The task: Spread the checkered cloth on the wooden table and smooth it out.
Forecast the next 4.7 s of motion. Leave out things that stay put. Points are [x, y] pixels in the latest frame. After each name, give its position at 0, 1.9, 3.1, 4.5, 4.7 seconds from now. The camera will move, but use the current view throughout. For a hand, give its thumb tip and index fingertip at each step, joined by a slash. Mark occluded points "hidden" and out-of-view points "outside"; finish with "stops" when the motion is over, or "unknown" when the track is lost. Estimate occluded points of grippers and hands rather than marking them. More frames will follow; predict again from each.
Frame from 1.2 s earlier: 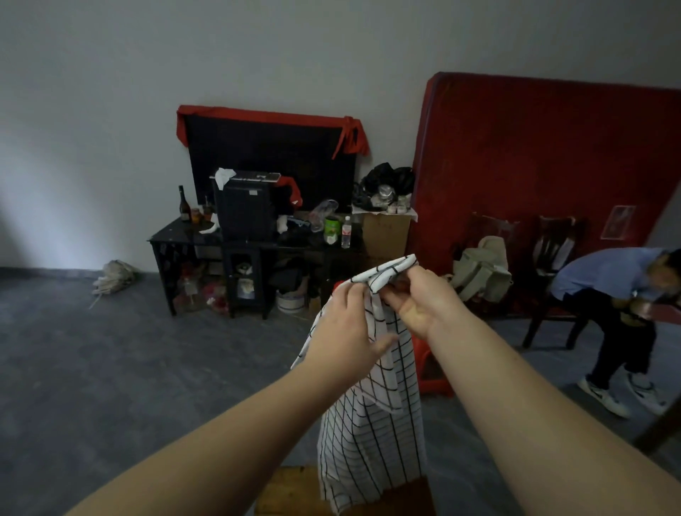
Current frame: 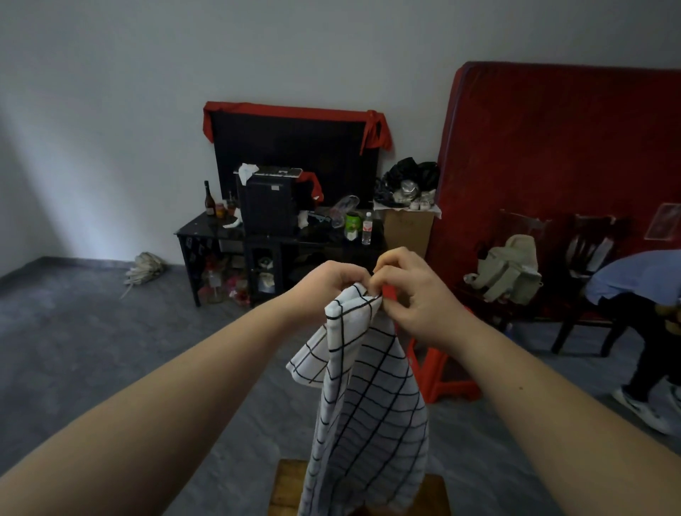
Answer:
white checkered cloth: [362, 404] [361, 309] [366, 288] outside outside
left hand: [373, 302]/[372, 301] [244, 157]/[252, 158] [274, 191]/[290, 187] outside outside
right hand: [383, 300]/[375, 296] [489, 162]/[476, 157] [487, 215]/[483, 216] outside outside

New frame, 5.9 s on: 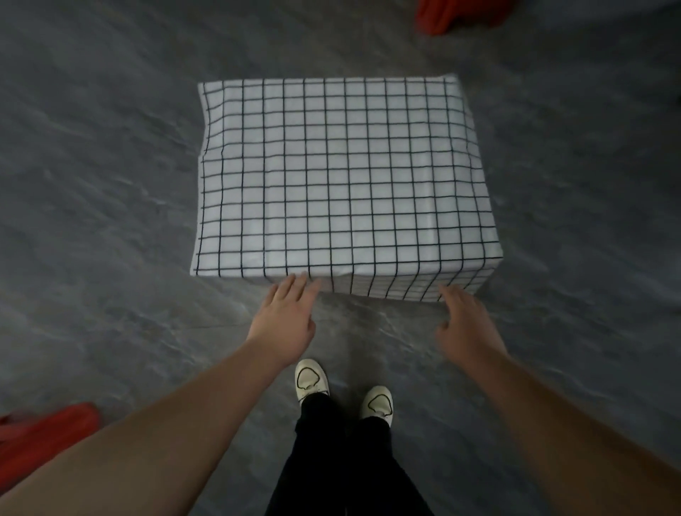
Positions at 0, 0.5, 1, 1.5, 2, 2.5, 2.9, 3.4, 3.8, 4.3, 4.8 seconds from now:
left hand: [310, 311]/[316, 273] [441, 267]/[455, 231] [458, 264]/[464, 222] [463, 256]/[466, 216] [436, 232]/[430, 202] [440, 230]/[426, 197] [442, 235]/[424, 201] [430, 173]/[424, 146] [435, 122]/[435, 85] [434, 93]/[432, 74] [409, 73]/[416, 76]
right hand: [444, 325]/[444, 285] [517, 296]/[518, 268] [473, 274]/[488, 236] [480, 258]/[488, 223] [452, 239]/[454, 213] [449, 226]/[469, 195] [450, 233]/[472, 207] [458, 165]/[471, 138] [448, 116]/[463, 100] [456, 108]/[461, 75] [453, 80]/[446, 77]

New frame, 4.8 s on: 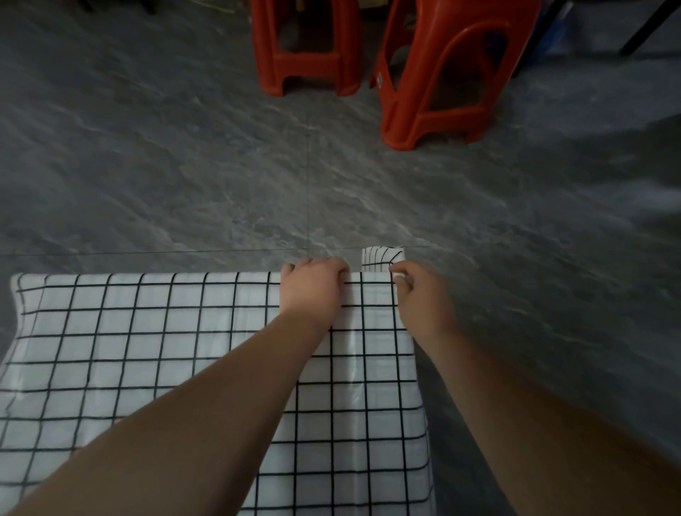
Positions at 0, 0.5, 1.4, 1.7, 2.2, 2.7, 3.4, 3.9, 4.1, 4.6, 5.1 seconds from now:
left hand: [332, 269]/[345, 266] [231, 301]/[238, 270] [53, 304]/[69, 270] [42, 281]/[62, 272] [81, 422]/[103, 372] [87, 476]/[97, 419] [152, 355]/[169, 312] [154, 396]/[163, 346] [135, 459]/[150, 405] outside/[106, 485] outside
right hand: [401, 276]/[391, 268] [317, 302]/[308, 273] [120, 309]/[124, 274] [112, 289]/[125, 266] [132, 419]/[140, 372] [280, 463]/[287, 412] [264, 357]/[259, 315] [227, 408]/[230, 355] [236, 465]/[235, 412] outside/[252, 497] outside

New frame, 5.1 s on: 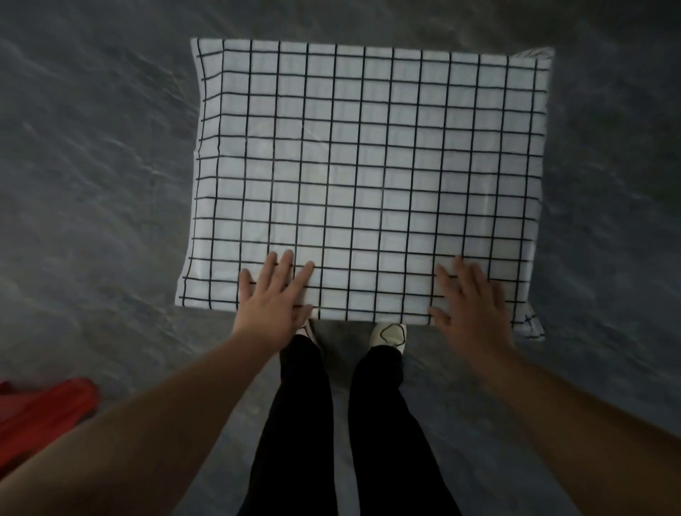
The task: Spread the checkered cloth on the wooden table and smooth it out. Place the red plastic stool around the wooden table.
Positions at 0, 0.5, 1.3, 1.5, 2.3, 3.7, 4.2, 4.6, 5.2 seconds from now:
left hand: [311, 301]/[307, 259] [293, 310]/[293, 261] unknown
right hand: [433, 307]/[444, 266] [477, 328]/[491, 281] unknown

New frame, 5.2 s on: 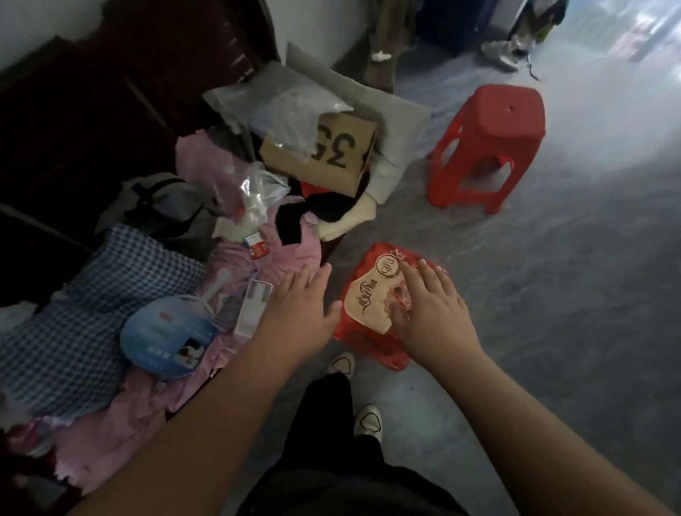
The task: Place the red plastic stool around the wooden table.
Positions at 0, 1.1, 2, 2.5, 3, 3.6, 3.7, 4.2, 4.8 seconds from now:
red stool with floral seat: [388, 296] [389, 313] [494, 343] outside outside outside outside outside outside
left hand: [338, 295]/[325, 257] [379, 287]/[359, 260] [486, 324]/[473, 260] outside/[571, 474] outside outside outside outside outside
right hand: [393, 300]/[406, 259] [415, 301]/[453, 298] [540, 405]/[641, 432] outside outside outside outside outside outside

